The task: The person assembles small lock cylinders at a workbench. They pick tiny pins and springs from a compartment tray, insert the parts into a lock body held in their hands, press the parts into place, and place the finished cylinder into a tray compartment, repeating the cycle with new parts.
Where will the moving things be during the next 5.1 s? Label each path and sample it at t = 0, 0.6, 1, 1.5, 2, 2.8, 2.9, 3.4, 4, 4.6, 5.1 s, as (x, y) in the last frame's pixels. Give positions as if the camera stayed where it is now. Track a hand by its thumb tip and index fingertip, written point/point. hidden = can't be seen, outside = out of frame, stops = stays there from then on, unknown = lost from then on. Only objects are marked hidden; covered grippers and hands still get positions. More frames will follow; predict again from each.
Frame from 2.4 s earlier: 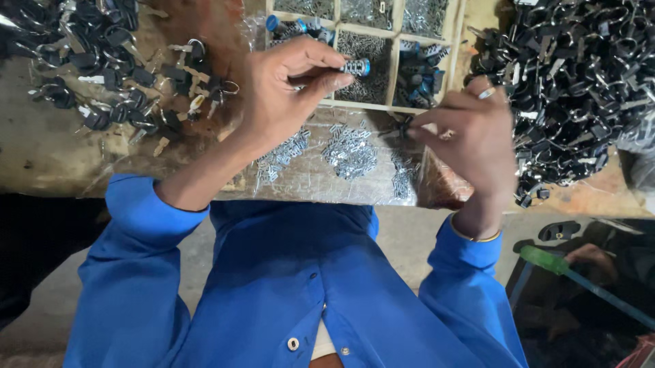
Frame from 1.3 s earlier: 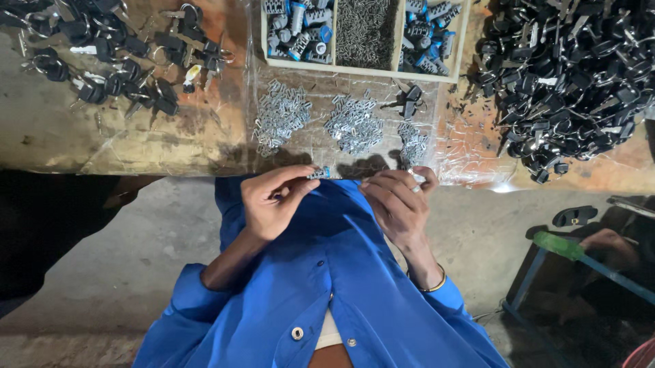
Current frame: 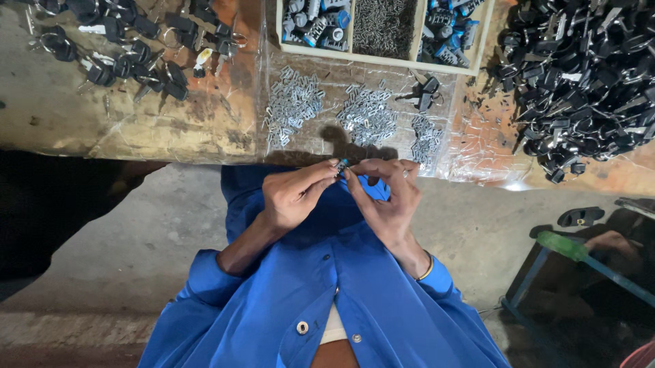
grey lock cylinder with blue cap: (341, 167) (344, 165) (348, 166) (346, 166) (340, 167) (331, 171) (331, 170) (330, 169) (317, 174) (222, 172) (222, 175)
left hand: (332, 177)/(330, 167) (334, 173)/(332, 164) (340, 174)/(337, 164) (338, 173)/(335, 162) (333, 177)/(330, 165) (320, 182)/(320, 172) (325, 182)/(319, 172) (324, 180)/(318, 168) (309, 184)/(306, 173) (218, 182)/(208, 174) (218, 188)/(208, 178)
right hand: (348, 174)/(362, 166) (387, 178)/(401, 158) (395, 177)/(410, 162) (390, 181)/(408, 164) (390, 182)/(386, 171) (335, 183)/(343, 179) (337, 182)/(342, 169) (372, 189)/(374, 183) (321, 181)/(338, 171) (252, 196)/(241, 167) (251, 191)/(245, 183)

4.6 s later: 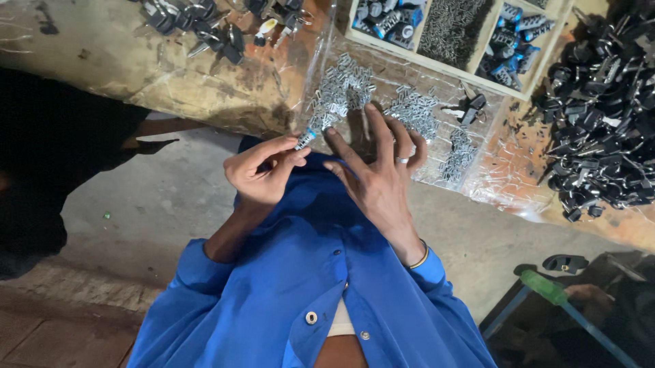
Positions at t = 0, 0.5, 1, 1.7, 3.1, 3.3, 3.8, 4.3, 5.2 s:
grey lock cylinder with blue cap: (305, 140) (304, 143) (372, 159) (366, 155) (394, 169) (396, 165) (392, 164) (383, 162) (398, 194)
left hand: (299, 149)/(292, 139) (297, 155)/(291, 143) (363, 169)/(362, 156) (357, 163)/(353, 152) (381, 179)/(384, 170) (384, 172)/(386, 161) (378, 173)/(382, 160) (367, 172)/(371, 160) (393, 196)/(404, 186)
right hand: (329, 168)/(332, 138) (332, 163)/(335, 153) (389, 168)/(394, 163) (399, 160)/(407, 138) (395, 187)/(399, 177) (463, 177)/(484, 167) (452, 190)/(457, 179) (384, 177)/(396, 166) (558, 168)/(567, 161)

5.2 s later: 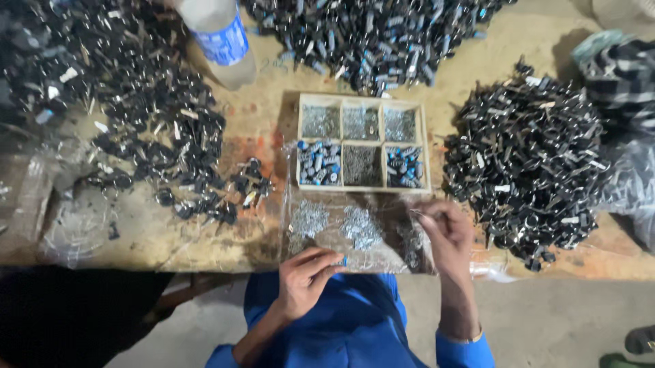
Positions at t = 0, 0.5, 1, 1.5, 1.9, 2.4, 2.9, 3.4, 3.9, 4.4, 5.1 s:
black-headed keys on a ring: (416, 208) (368, 253) (350, 261) hidden hidden hidden hidden hidden hidden hidden hidden
grey lock cylinder with blue cap: hidden hidden hidden hidden hidden (415, 143) (399, 139) (343, 136) (347, 124) stops
black-headed keys on a ring: hidden hidden hidden hidden hidden (465, 198) (413, 193) (406, 181) (398, 169) hidden hidden
left hand: (337, 265)/(339, 255) (338, 264)/(337, 254) (332, 272)/(330, 262) (339, 293)/(337, 274) (355, 239)/(360, 222) (403, 157)/(402, 158) (401, 140)/(401, 130) (340, 144)/(343, 131) (341, 132)/(342, 120) stops
right hand: (420, 217)/(424, 212) (369, 262)/(369, 250) (343, 273)/(345, 264) (462, 170)/(461, 156) (457, 188)/(454, 180) (479, 198)/(493, 208) (413, 194)/(419, 183) (348, 161)/(352, 152) (361, 126)/(363, 122) (359, 124)/(355, 119) (354, 121)/(352, 112)

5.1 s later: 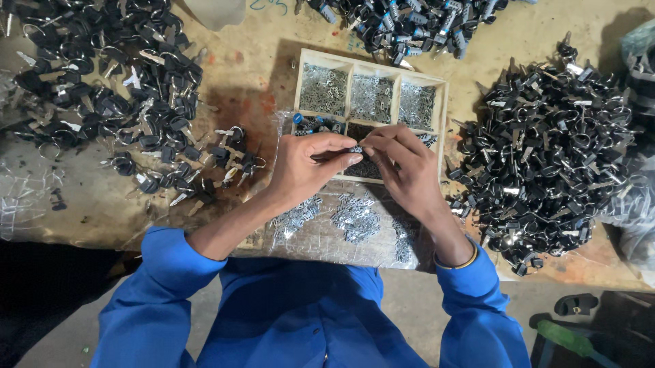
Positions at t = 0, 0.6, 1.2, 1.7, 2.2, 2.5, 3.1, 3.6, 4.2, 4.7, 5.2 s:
right hand: (368, 151)/(367, 140) (366, 157)/(365, 141) (372, 136)/(381, 130) (362, 151)/(360, 146) (358, 153)/(360, 147) (359, 152)/(359, 147) (371, 143)/(370, 131) (378, 139)/(377, 129) (366, 151)/(363, 143) (360, 155)/(361, 146) (368, 153)/(367, 143)

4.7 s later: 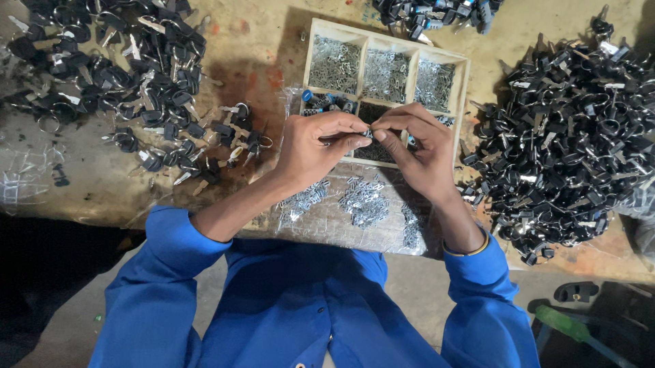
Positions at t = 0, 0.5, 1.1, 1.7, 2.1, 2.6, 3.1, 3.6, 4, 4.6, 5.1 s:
grey lock cylinder with blue cap: (367, 134) (373, 133) (374, 131) (373, 130) (373, 132) (371, 144) (349, 209) (281, 254) (285, 265) (323, 273) (321, 274)
black-headed keys on a ring: hidden hidden hidden hidden (420, 186) (424, 194) (419, 202) stops
left hand: (363, 140)/(364, 126) (366, 139)/(366, 127) (361, 139)/(361, 128) (363, 137)/(362, 128) (361, 138)/(362, 129) (360, 150)/(358, 141) (336, 217)/(332, 207) (274, 265)/(264, 255) (282, 277)/(274, 260) (318, 283)/(315, 269) (314, 283)/(312, 274)
right hand: (375, 135)/(377, 125) (384, 133)/(384, 122) (386, 131)/(384, 123) (388, 131)/(388, 121) (404, 117)/(403, 105) (436, 201)/(442, 195) (378, 260)/(391, 260) (309, 267)/(321, 231) (307, 277)/(313, 248) (340, 279)/(339, 275) (328, 285)/(329, 278)

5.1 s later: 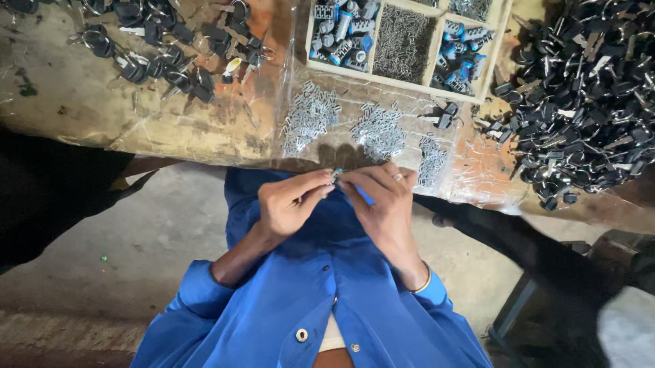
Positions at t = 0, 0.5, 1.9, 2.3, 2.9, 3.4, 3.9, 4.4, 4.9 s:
grey lock cylinder with blue cap: (336, 176) (317, 170) (301, 167) (334, 176) (340, 175) stops
left hand: (327, 186)/(325, 175) (309, 182)/(306, 168) (293, 179)/(290, 167) (327, 188)/(325, 175) (325, 188)/(326, 174) (337, 191)/(335, 178) (341, 192)/(337, 180) (339, 192)/(336, 180) (335, 192)/(332, 179)
right hand: (343, 188)/(346, 176) (339, 184)/(338, 167) (330, 184)/(330, 175) (370, 177)/(371, 167) (343, 189)/(354, 180) (351, 195)/(356, 186) (404, 183)/(427, 167) (390, 198)/(394, 193) (351, 186)/(359, 185)

